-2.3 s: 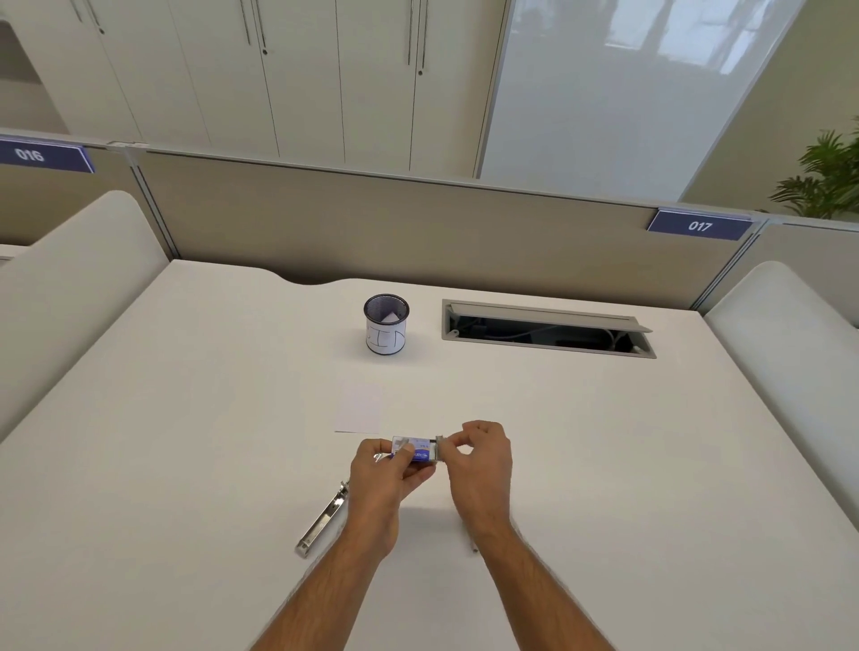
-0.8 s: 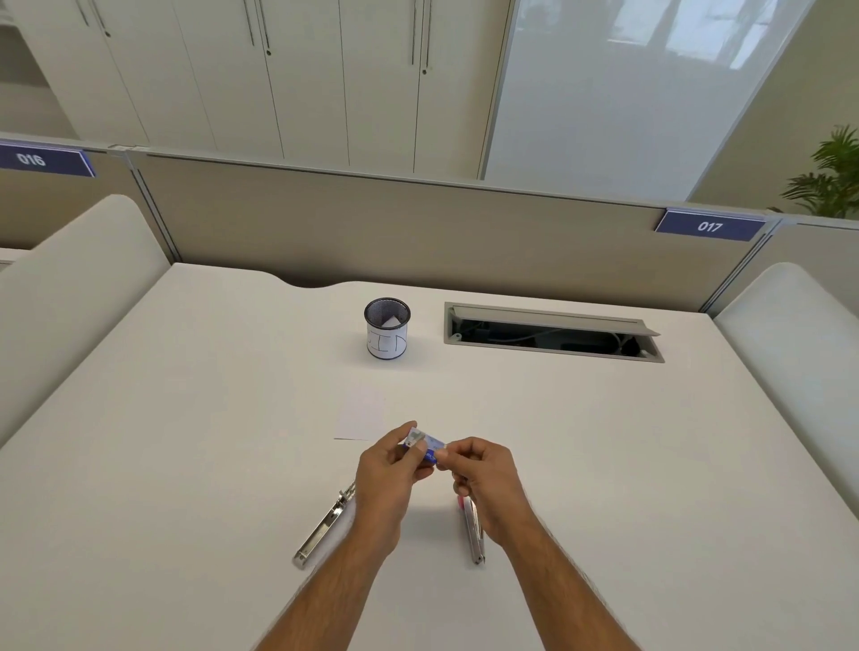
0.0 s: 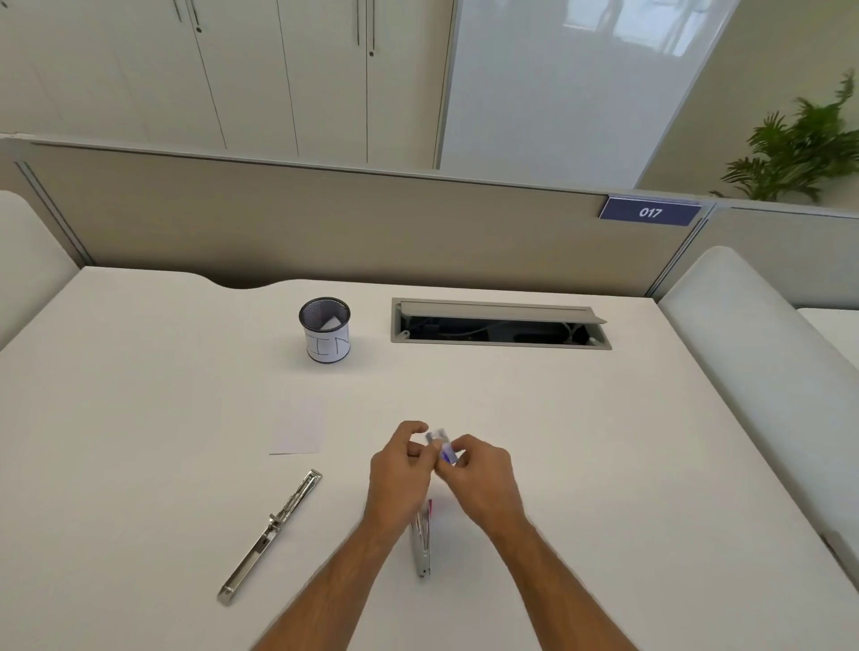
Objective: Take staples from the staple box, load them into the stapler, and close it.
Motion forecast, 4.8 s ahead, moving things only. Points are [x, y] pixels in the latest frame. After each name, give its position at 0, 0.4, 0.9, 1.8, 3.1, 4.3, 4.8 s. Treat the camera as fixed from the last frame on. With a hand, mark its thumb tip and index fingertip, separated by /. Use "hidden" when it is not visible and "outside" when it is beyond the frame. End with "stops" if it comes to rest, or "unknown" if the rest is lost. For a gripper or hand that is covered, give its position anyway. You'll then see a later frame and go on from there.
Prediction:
small blue staple box: [443, 447] [497, 420] [506, 412] stops
silver metal stapler: [271, 533] [271, 533] [271, 533] [271, 533] [283, 530] [293, 519] [297, 514]
left hand: [435, 444]/[433, 432] [434, 438]/[444, 441] [446, 422]/[456, 427] [352, 473]/[356, 482] [235, 512]/[247, 511] [261, 526]/[270, 520] [267, 522]/[274, 518]
right hand: [436, 451]/[447, 462] [495, 429]/[507, 439] [497, 418]/[516, 428] [375, 426]/[352, 449] [308, 483]/[311, 486] [291, 509]/[291, 514] [298, 511]/[285, 500]

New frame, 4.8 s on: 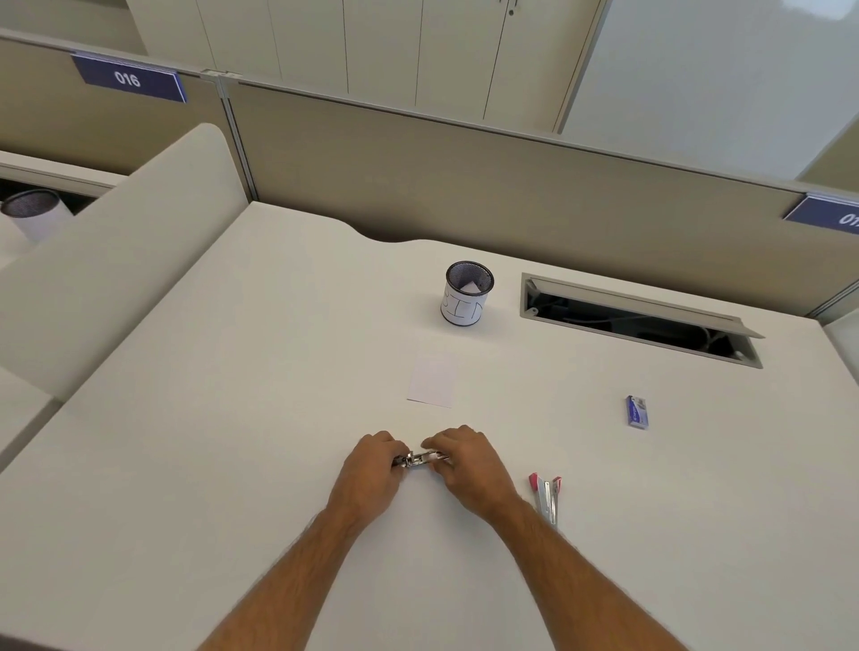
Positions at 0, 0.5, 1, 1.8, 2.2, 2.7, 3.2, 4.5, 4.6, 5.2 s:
silver metal stapler: [416, 459] [417, 459] [417, 456] [422, 461] [424, 461] [430, 454] [444, 444] [440, 433] [440, 432] [432, 440]
left hand: [405, 460]/[410, 458] [402, 460]/[409, 456] [413, 471]/[413, 463] [423, 477]/[414, 474] [419, 474]/[413, 478] [419, 474]/[420, 477] [438, 472]/[433, 457] [426, 442]/[431, 419] [426, 442]/[431, 419] [404, 434]/[422, 404]
right hand: [435, 457]/[422, 444] [437, 460]/[434, 455] [450, 451]/[449, 440] [443, 443]/[436, 452] [448, 453]/[442, 458] [437, 451]/[456, 431] [446, 438]/[453, 421] [449, 442]/[440, 428] [448, 441]/[440, 429] [432, 452]/[446, 454]

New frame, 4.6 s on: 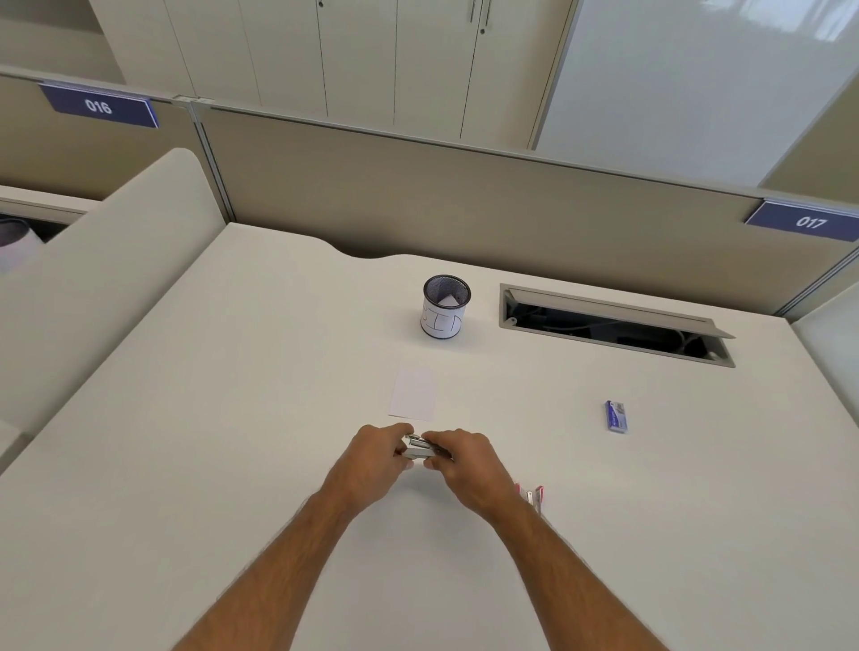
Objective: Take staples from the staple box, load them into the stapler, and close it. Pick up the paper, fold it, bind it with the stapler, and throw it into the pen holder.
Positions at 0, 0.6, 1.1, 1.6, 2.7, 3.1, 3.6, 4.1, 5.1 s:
silver metal stapler: [421, 447] [413, 455] [401, 467] stops
left hand: [407, 458]/[411, 435] [385, 451]/[403, 419] [363, 428]/[377, 417] [384, 395]/[394, 381] [398, 363]/[398, 367] [395, 360]/[397, 364] [396, 363]/[396, 363] [420, 378]/[406, 367] [424, 411]/[420, 372]
right hand: [429, 456]/[420, 444] [413, 467]/[427, 469] [392, 464]/[410, 465] [430, 415]/[437, 422] [428, 409]/[455, 414] [428, 409]/[454, 415] [429, 408]/[455, 415] [426, 407]/[450, 414] [432, 390]/[435, 403]

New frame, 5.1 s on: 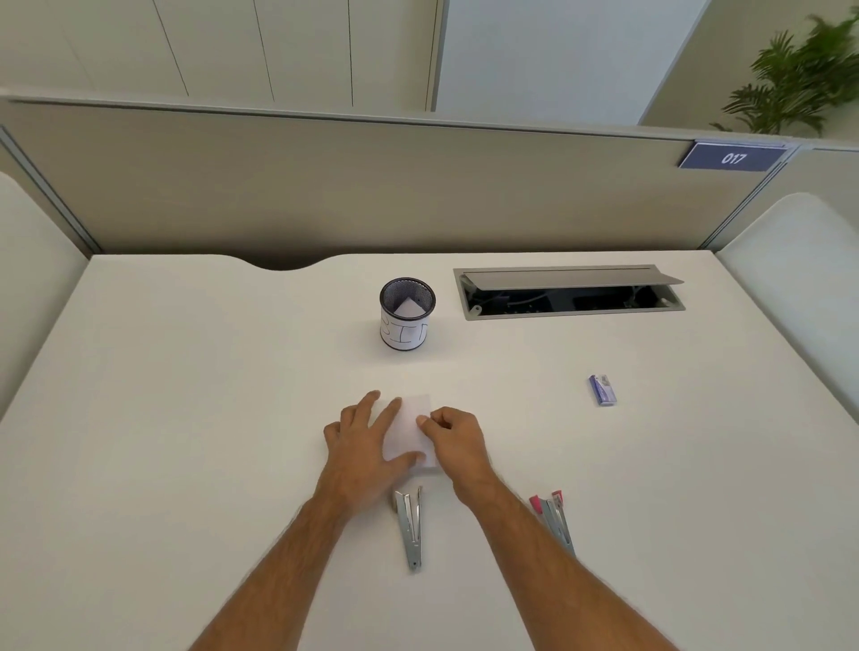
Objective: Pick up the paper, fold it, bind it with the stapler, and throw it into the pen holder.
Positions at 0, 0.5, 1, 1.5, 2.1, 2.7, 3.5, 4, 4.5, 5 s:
small white paper: [409, 432] [424, 450] [447, 468] [451, 437] [460, 430] [460, 428] [454, 412] [443, 416] [447, 438] [371, 441]
left hand: [421, 450]/[400, 400] [406, 417]/[407, 421] [422, 422]/[420, 442] [425, 418]/[429, 433] [450, 435]/[443, 427] [446, 431]/[437, 423] [455, 431]/[454, 433] [450, 444]/[450, 447] [431, 425]/[427, 429] [362, 448]/[362, 453]
right hand: [421, 420]/[430, 436] [439, 435]/[445, 457] [462, 452]/[469, 443] [484, 456]/[474, 446] [483, 432]/[488, 439] [473, 436]/[479, 418] [463, 434]/[468, 423] [480, 418]/[474, 403] [475, 416]/[466, 412] [396, 503]/[430, 479]

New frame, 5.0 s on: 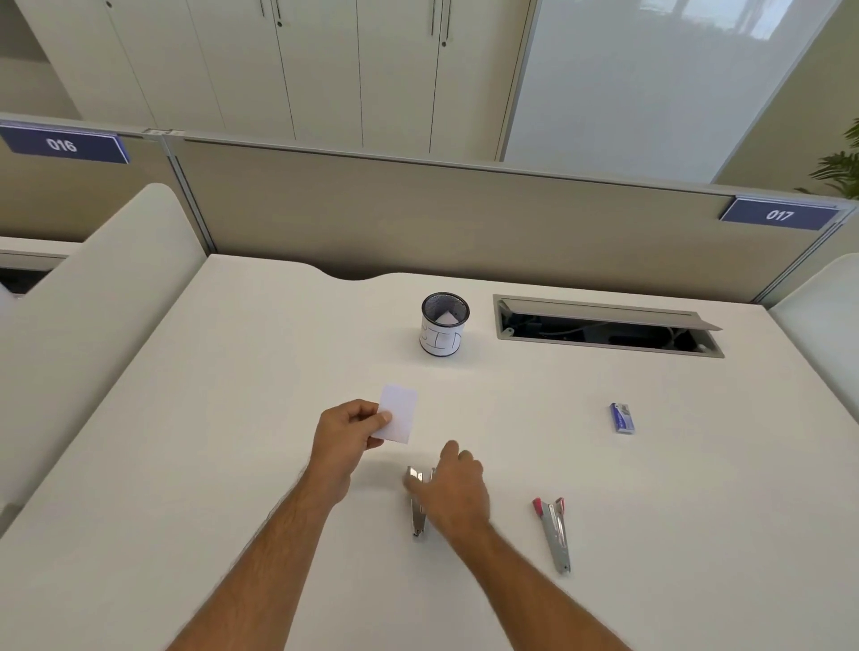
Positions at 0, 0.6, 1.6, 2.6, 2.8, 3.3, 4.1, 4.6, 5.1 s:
silver metal stapler: [419, 499] [424, 449] [428, 444] [432, 444] [432, 440] [430, 468] [420, 513] stops
small white paper: [395, 413] [384, 409] [413, 427] [417, 427] [415, 424] [394, 413] [392, 416] [439, 416] [454, 410]
left hand: [387, 418]/[386, 422] [378, 413]/[377, 415] [408, 430]/[408, 414] [416, 411]/[419, 434] [405, 429]/[412, 430] [387, 417]/[392, 414] [387, 419]/[380, 435] [412, 419]/[427, 408] [419, 415]/[438, 400]
right hand: [409, 475]/[442, 463] [420, 437]/[418, 422] [420, 430]/[410, 437] [422, 423]/[420, 445] [427, 424]/[415, 440] [422, 456]/[441, 451] [411, 451]/[438, 441] [446, 408]/[437, 414] [448, 411]/[457, 403]

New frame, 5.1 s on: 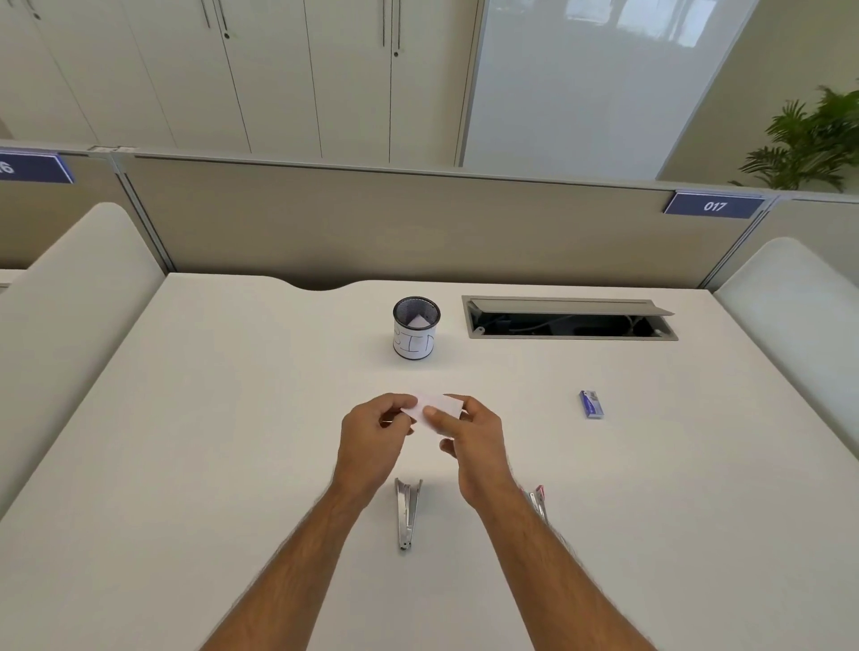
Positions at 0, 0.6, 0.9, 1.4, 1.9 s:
small white paper: [434, 409] [432, 399] [433, 377] [434, 320] [418, 307]
left hand: [399, 418]/[417, 401] [401, 400]/[416, 388] [391, 383]/[403, 371] [388, 351]/[398, 341] [379, 355]/[391, 345]
right hand: [428, 411]/[436, 402] [449, 396]/[444, 402] [456, 374]/[451, 377] [456, 317]/[451, 312] [436, 292]/[429, 294]

